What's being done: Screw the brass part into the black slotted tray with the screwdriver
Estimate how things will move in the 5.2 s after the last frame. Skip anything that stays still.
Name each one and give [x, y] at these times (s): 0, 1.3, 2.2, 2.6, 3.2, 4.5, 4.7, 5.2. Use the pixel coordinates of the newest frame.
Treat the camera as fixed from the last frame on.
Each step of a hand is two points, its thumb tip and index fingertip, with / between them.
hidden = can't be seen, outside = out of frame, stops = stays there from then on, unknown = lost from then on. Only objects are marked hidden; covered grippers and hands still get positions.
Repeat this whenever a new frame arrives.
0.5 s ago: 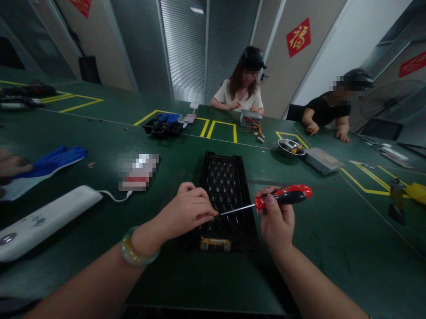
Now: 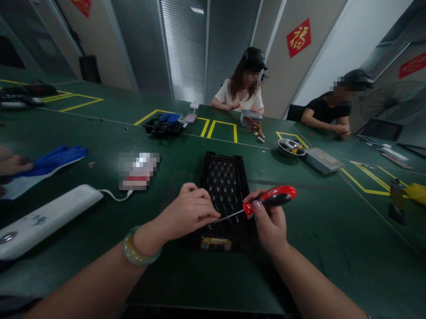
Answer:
red and black screwdriver: [257, 205] [264, 202] [256, 213] [257, 215] [257, 217] [257, 207] [271, 191] [265, 186]
left hand: [217, 216]/[219, 218] [214, 212]/[217, 211] [218, 238]/[226, 242] [219, 238]/[225, 242] [219, 239]/[225, 242] [219, 240]/[226, 243] [220, 240]/[226, 243] [220, 240]/[227, 240]
right hand: [255, 201]/[254, 197] [261, 194]/[262, 193] [246, 221]/[256, 199] [260, 221]/[251, 195] [242, 233]/[256, 184] [251, 214]/[253, 199] [263, 193]/[269, 182] [260, 185]/[265, 180]

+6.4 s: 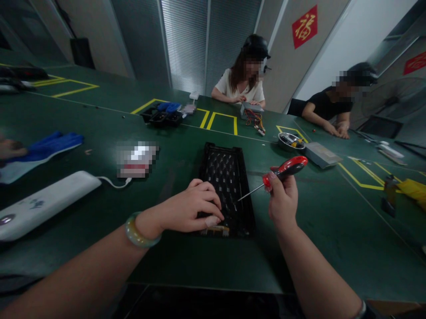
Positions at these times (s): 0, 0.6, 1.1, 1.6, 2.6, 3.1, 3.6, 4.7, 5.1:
red and black screwdriver: [273, 179] [265, 186] [264, 189] [270, 223] [262, 201] [258, 201] [263, 201] [268, 196] [283, 195]
left hand: [217, 221]/[223, 223] [217, 221]/[223, 223] [218, 222]/[223, 223] [221, 232]/[230, 229] stops
right hand: [270, 174]/[271, 171] [262, 183]/[263, 177] [260, 189]/[263, 180] [259, 232]/[256, 213] [257, 209]/[270, 169] [256, 209]/[259, 181] [257, 207]/[262, 185] [274, 192]/[284, 161] [292, 188]/[301, 167]

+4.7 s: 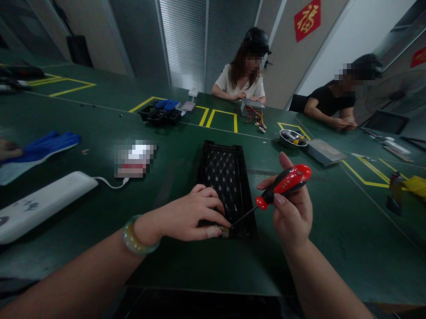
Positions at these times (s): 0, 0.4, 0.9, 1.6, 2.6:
red and black screwdriver: [269, 196] [284, 195] [238, 174] [229, 181] [228, 180]
left hand: [221, 235]/[230, 231] [221, 235]/[231, 230] [213, 197]/[226, 193] [210, 186]/[220, 181] [187, 161]/[178, 173]
right hand: [275, 192]/[286, 160] [295, 189]/[304, 166] [246, 189]/[240, 181] [236, 201]/[225, 188] [243, 187]/[240, 184]

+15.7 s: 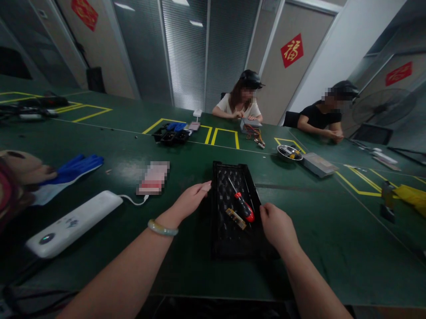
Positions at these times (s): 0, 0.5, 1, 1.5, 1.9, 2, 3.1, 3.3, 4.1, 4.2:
small brass part: [236, 218] [231, 215] [231, 215] [231, 210] [229, 208] [230, 207] [243, 202] [240, 204] [230, 235] [227, 241]
right hand: [263, 207]/[263, 217] [256, 206]/[257, 209] [255, 199]/[254, 196] [236, 210]/[238, 214] [238, 208]/[236, 210] [239, 207]/[237, 210] [254, 206]/[251, 204] [252, 208]/[249, 206] [239, 234]/[239, 236] [237, 238]/[237, 240]

